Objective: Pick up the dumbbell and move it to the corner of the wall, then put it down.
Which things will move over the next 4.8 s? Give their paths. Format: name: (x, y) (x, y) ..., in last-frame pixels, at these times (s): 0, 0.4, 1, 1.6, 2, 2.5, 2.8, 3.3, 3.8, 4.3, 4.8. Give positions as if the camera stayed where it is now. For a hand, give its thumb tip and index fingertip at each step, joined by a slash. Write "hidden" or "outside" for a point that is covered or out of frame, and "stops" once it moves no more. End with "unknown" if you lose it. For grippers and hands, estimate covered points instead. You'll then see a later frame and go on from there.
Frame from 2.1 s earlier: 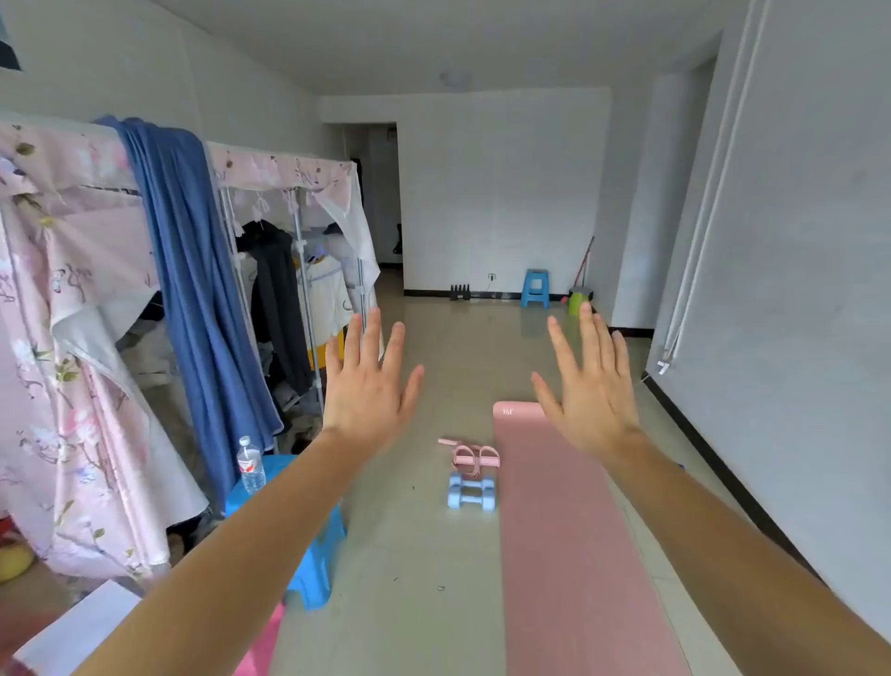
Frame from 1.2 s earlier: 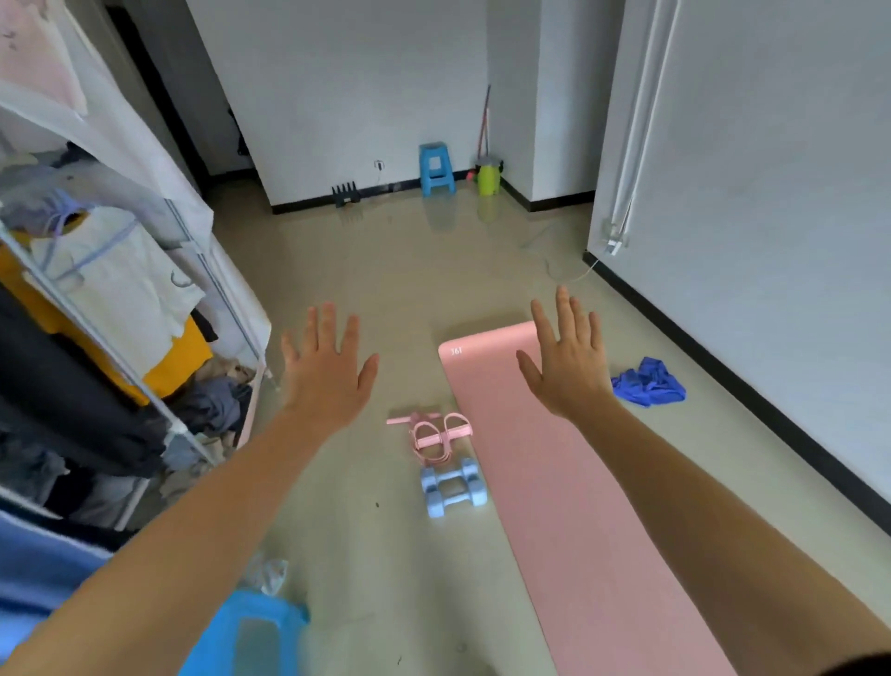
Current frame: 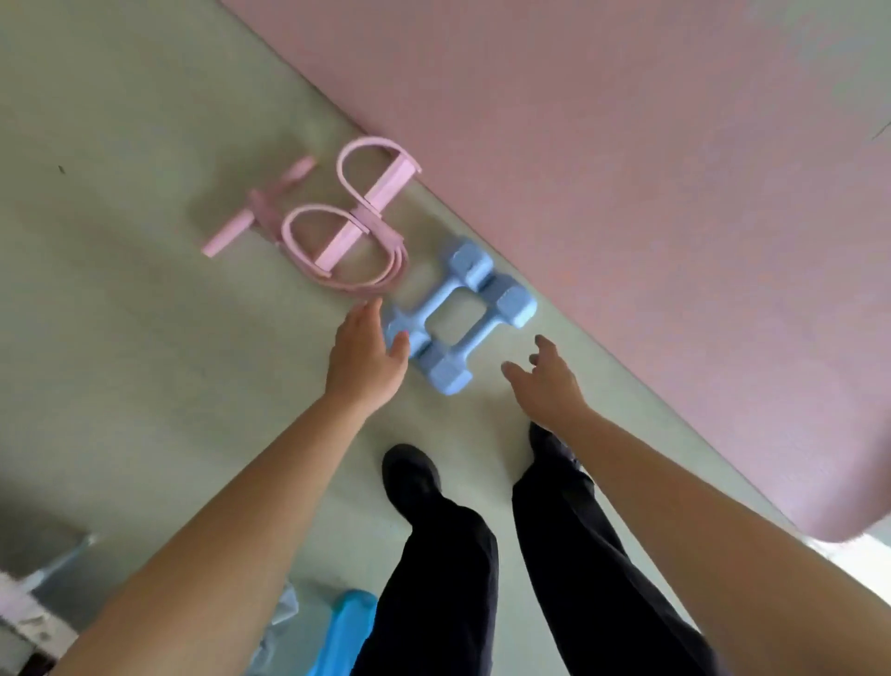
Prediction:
light blue dumbbell: (437, 297) (437, 291) (458, 393) hidden hidden hidden hidden hidden hidden hidden outside
light blue dumbbell: (477, 333) (478, 332) (645, 403) hidden hidden hidden hidden hidden hidden hidden outside
left hand: (400, 334)/(373, 299) (447, 294)/(435, 285) (474, 366)/(466, 377) unknown
right hand: (506, 364)/(541, 336) (479, 325)/(477, 327) (631, 365)/(628, 379) unknown

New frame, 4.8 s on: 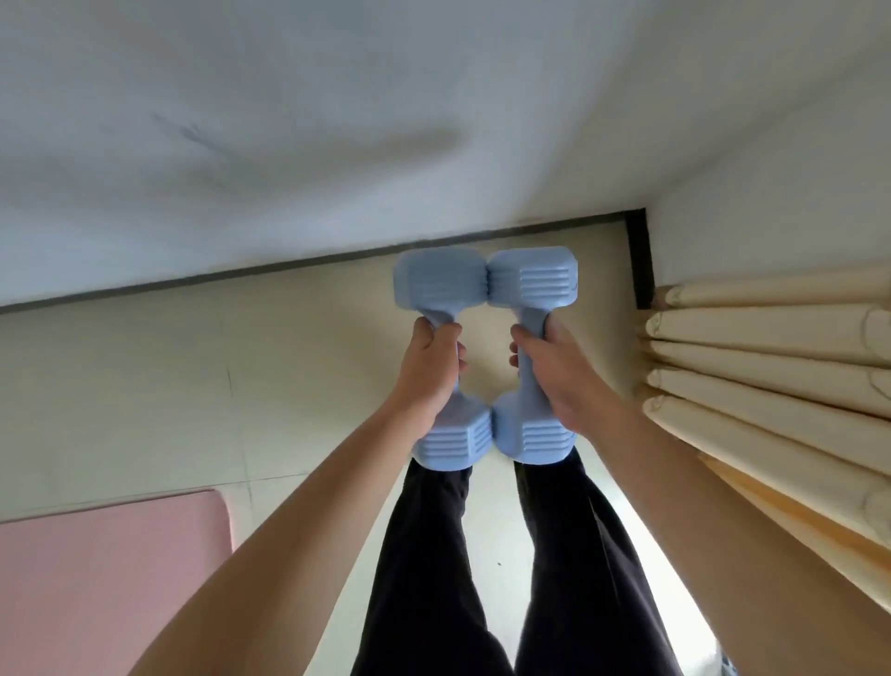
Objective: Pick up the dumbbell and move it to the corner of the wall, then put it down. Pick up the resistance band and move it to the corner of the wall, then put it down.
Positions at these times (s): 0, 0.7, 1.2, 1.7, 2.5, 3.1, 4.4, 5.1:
light blue dumbbell: (445, 357) (468, 309) (474, 283) (463, 282) stops
light blue dumbbell: (532, 354) (506, 306) (510, 279) (500, 279) stops
left hand: (452, 328)/(455, 338) (467, 299)/(470, 301) (473, 285)/(475, 277) (454, 278)/(432, 257) unknown
right hand: (514, 332)/(511, 327) (497, 300)/(500, 298) (508, 287)/(500, 274) (509, 262)/(526, 234) unknown

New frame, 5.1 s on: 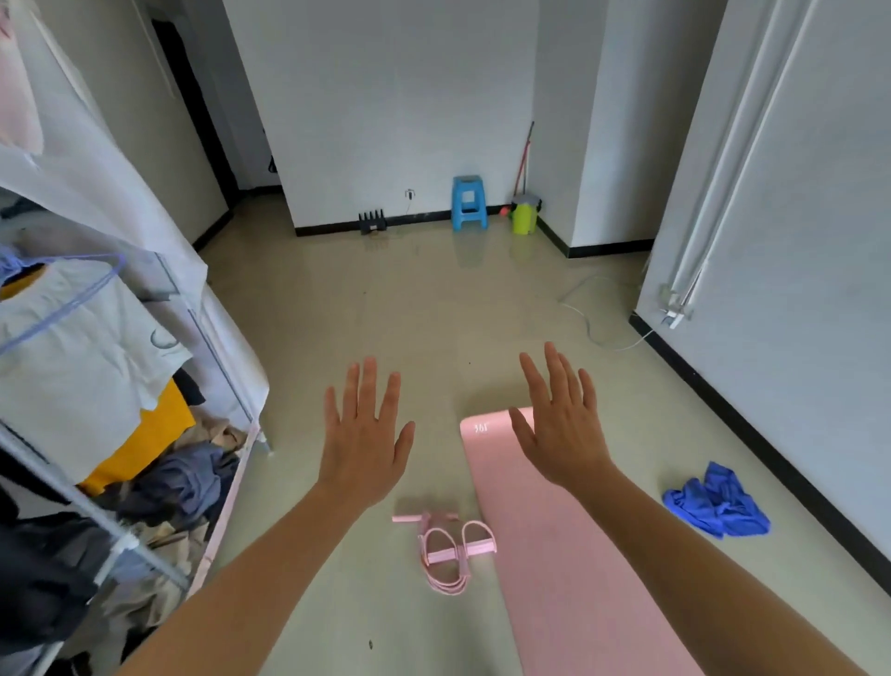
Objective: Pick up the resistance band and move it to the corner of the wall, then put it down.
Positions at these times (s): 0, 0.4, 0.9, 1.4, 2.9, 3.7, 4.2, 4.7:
pink pedal resistance band: (450, 549) (450, 549) (450, 549) (450, 549) (508, 353) outside hidden hidden
left hand: (408, 423)/(389, 379) (425, 363)/(421, 338) (425, 409)/(429, 394) (427, 525)/(428, 518) (488, 325)/(495, 326) outside unknown
right hand: (516, 410)/(530, 359) (497, 364)/(513, 336) (480, 416)/(499, 401) (454, 542)/(474, 537) (537, 382)/(559, 371) unknown

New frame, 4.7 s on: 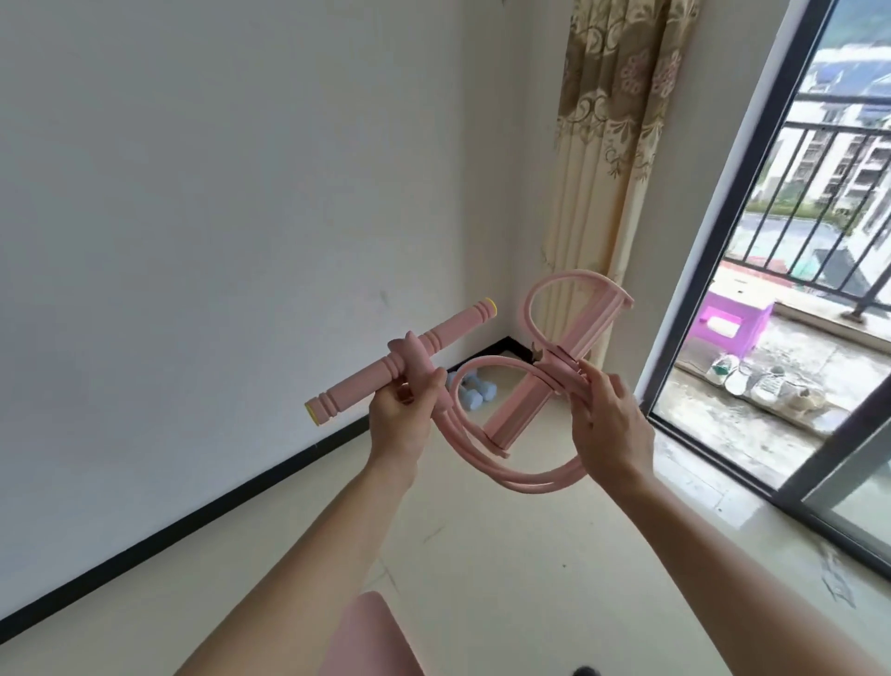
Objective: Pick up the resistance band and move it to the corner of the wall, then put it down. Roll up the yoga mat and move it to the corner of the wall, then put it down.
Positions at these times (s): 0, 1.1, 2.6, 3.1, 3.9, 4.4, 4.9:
pink pedal resistance band: (501, 397) (447, 284) (438, 413) (441, 419) (435, 358) (435, 358) hidden
left hand: (443, 372)/(435, 371) (410, 302)/(416, 306) (430, 427)/(428, 429) (425, 429)/(426, 434) (362, 254)/(341, 249) (408, 189)/(386, 175) (571, 263)/(583, 244)
right hand: (576, 394)/(583, 363) (470, 269)/(470, 266) (443, 396)/(437, 396) (452, 402)/(443, 402) (383, 247)/(375, 234) (375, 174)/(354, 148) (446, 249)/(397, 208)

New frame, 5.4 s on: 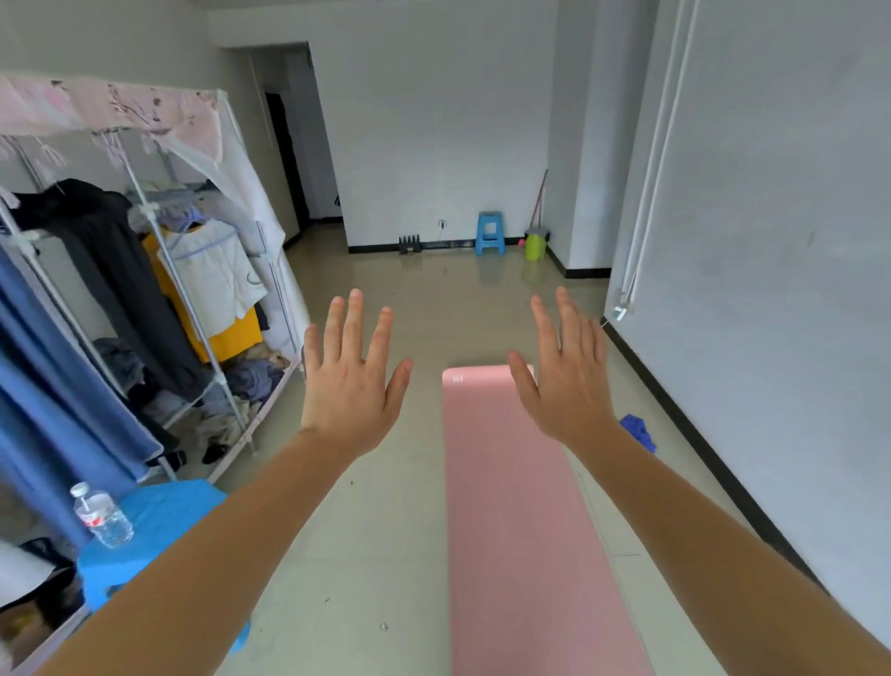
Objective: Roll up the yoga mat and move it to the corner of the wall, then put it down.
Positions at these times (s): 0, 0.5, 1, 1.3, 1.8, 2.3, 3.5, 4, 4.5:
pink yoga mat: (522, 523) (522, 523) (522, 523) (522, 523) (522, 523) (522, 523) (522, 523) (522, 523) (493, 394)
left hand: (404, 361)/(382, 316) (289, 244)/(276, 221) (322, 204)/(318, 193) (365, 202)/(362, 190) (381, 185)/(378, 176) (448, 182)/(453, 173) (527, 255)/(538, 255) (496, 330)/(501, 338) (494, 371)/(499, 380)
right hand: (518, 352)/(539, 304) (352, 251)/(364, 225) (370, 214)/(383, 200) (399, 211)/(412, 200) (410, 194)/(419, 184) (465, 187)/(475, 178) (492, 263)/(489, 259) (476, 331)/(472, 337) (479, 374)/(476, 380)

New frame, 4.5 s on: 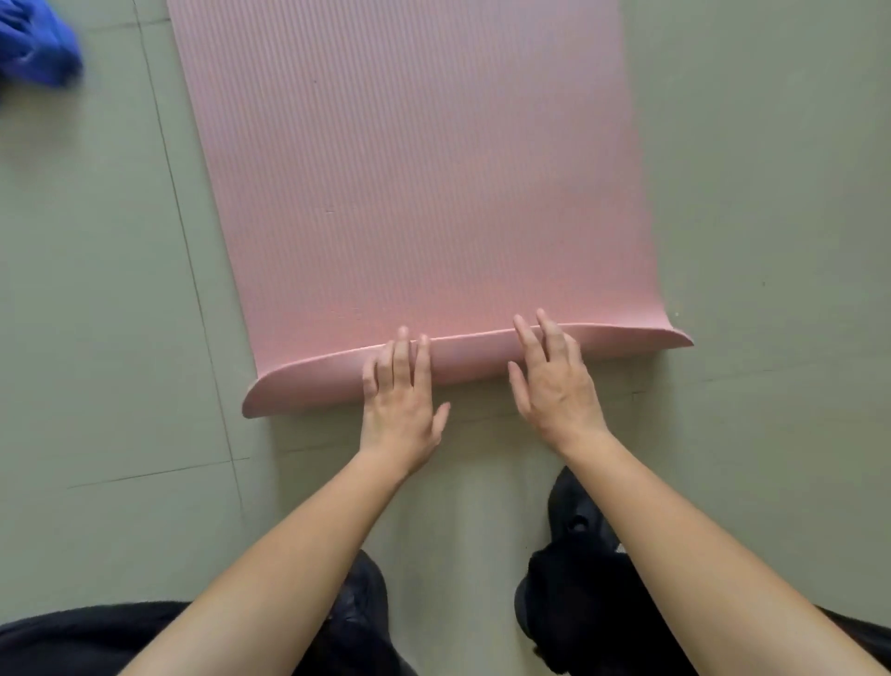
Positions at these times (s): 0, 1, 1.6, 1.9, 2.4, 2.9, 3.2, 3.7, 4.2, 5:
pink yoga mat: (439, 209) (434, 170) (428, 173) (428, 165) (420, 151) (415, 158) (407, 152) (401, 144) (395, 132) (395, 151)
left hand: (442, 408)/(416, 341) (434, 316)/(398, 279) (400, 339)/(394, 258) (389, 315)/(398, 260) (393, 293)/(391, 223) (386, 282)/(381, 244) (367, 261)/(365, 198) (371, 270)/(385, 213) (401, 253)/(363, 172) (358, 226)/(356, 153)
right hand: (517, 366)/(525, 321) (481, 258)/(495, 260) (473, 315)/(457, 255) (471, 324)/(458, 231) (459, 280)/(466, 183) (478, 282)/(450, 184) (465, 248)/(476, 170) (481, 270)/(468, 187) (464, 175)/(478, 138) (463, 209)/(473, 133)

